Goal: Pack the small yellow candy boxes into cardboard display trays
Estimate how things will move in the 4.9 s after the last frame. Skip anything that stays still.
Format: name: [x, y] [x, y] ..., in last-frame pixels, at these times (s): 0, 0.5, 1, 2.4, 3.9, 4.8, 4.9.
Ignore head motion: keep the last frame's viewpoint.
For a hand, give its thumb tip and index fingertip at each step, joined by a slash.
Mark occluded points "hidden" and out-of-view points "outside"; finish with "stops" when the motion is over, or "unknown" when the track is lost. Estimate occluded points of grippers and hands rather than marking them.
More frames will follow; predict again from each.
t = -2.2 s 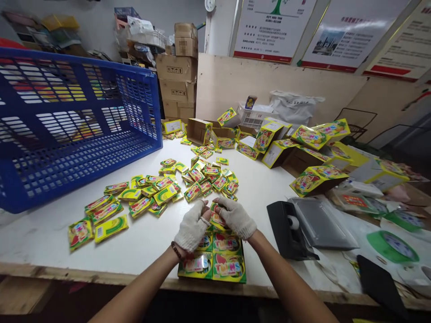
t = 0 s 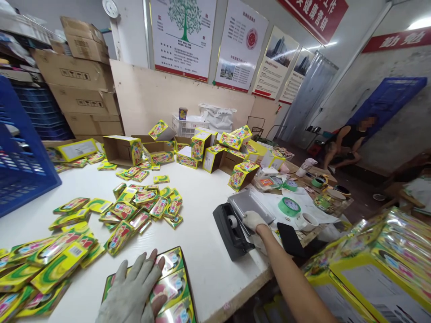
filled yellow candy display tray: [152, 292] [152, 292] [152, 292] [152, 292] [150, 315] [167, 264] [170, 256]
clear plastic tray lid: [212, 218] [158, 228] [148, 314] [148, 309] [150, 309] [166, 261] [170, 253]
left hand: [161, 291]/[164, 263] [119, 259]/[95, 216] [111, 272]/[111, 282] [189, 293]/[188, 260] [185, 281]/[189, 259] [164, 319]/[179, 291] [171, 306]/[184, 277]

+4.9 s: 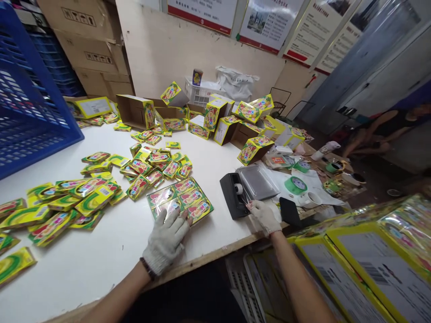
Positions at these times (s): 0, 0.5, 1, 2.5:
left hand: [180, 239]/[191, 222] [176, 239]/[187, 227] [173, 235]/[182, 224] [175, 236]/[178, 236]
right hand: [249, 203]/[251, 208] [245, 216]/[249, 225] [189, 230]/[192, 241] [252, 204]/[249, 207]

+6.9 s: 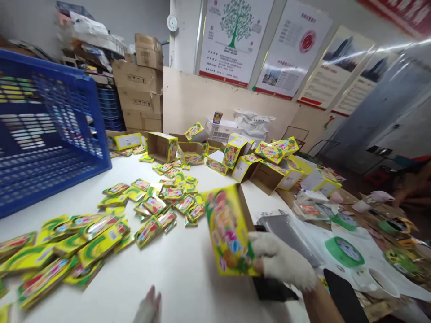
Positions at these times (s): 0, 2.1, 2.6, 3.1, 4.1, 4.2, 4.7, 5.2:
open yellow cardboard display tray: [230, 231] outside stops
large bunch of yellow candy boxes: hidden [136, 234] [135, 230] [139, 227] [166, 247] [168, 248] [159, 253] outside
left hand: [159, 284]/[159, 273] [115, 249]/[113, 238] [111, 235]/[115, 232] [122, 233]/[112, 230] unknown
right hand: [251, 262]/[255, 271] [140, 233]/[146, 228] [139, 226]/[144, 226] unknown

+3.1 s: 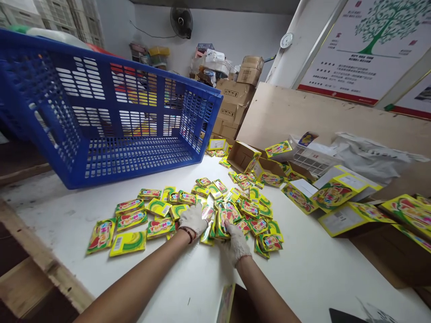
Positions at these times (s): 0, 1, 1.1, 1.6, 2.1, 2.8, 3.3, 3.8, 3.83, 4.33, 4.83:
large bunch of yellow candy boxes: [222, 223] [248, 256] [252, 260] [248, 259] outside outside outside outside outside outside outside

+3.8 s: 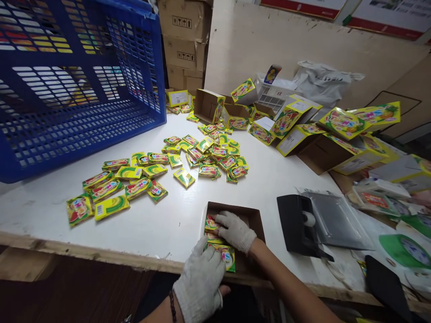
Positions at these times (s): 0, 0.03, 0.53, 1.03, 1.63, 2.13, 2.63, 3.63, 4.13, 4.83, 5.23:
small yellow candy box: hidden hidden hidden [155, 191] [155, 196] [164, 207] [218, 229] [212, 215] stops
small yellow candy box: hidden hidden hidden [137, 189] [133, 190] [154, 204] [160, 204] [212, 234] stops
small stack of yellow candy boxes: hidden hidden hidden hidden hidden hidden hidden [105, 209] [94, 212] [146, 207] [145, 234]
left hand: [232, 292]/[223, 264] [232, 292]/[223, 264] [230, 292]/[223, 266] [201, 242]/[202, 225] [162, 205]/[161, 188] [139, 216]/[145, 202] [158, 212]/[153, 200] [228, 261]/[216, 247] [137, 214]/[138, 203] [117, 199]/[122, 196] [125, 215]/[130, 202]
right hand: [216, 229]/[212, 220] [217, 232]/[212, 221] [219, 224]/[213, 221] [220, 254]/[218, 240] [208, 228]/[202, 216] [174, 220]/[174, 205] [237, 235]/[224, 224] [224, 217]/[220, 212] [224, 219]/[221, 211] [163, 212]/[157, 212] [161, 227]/[154, 222]

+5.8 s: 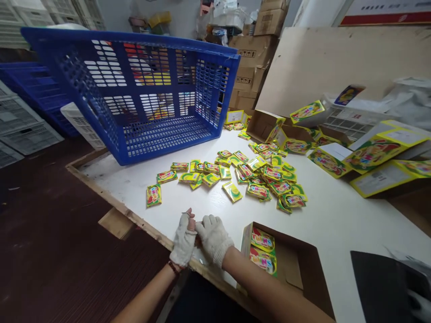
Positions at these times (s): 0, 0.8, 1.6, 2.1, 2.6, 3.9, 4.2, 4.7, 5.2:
small stack of yellow candy boxes: [197, 237] [311, 299] [298, 305] stops
small stack of yellow candy boxes: hidden hidden [300, 198] [300, 198] [288, 200] [281, 191] [302, 229] [305, 276] [297, 276]
left hand: [190, 218]/[191, 210] [264, 317]/[274, 298] [282, 301]/[270, 286] [268, 230]/[264, 232] [258, 192]/[254, 188] [275, 203]/[271, 195] [286, 232]/[283, 225] [274, 292]/[271, 284] [275, 292]/[271, 281]
right hand: [201, 233]/[197, 228] [307, 300]/[296, 288] [299, 321]/[282, 293] [304, 207]/[293, 201] [278, 198]/[280, 195] [276, 193]/[274, 185] [304, 229]/[298, 225] [290, 270]/[292, 264] [281, 273]/[275, 262]

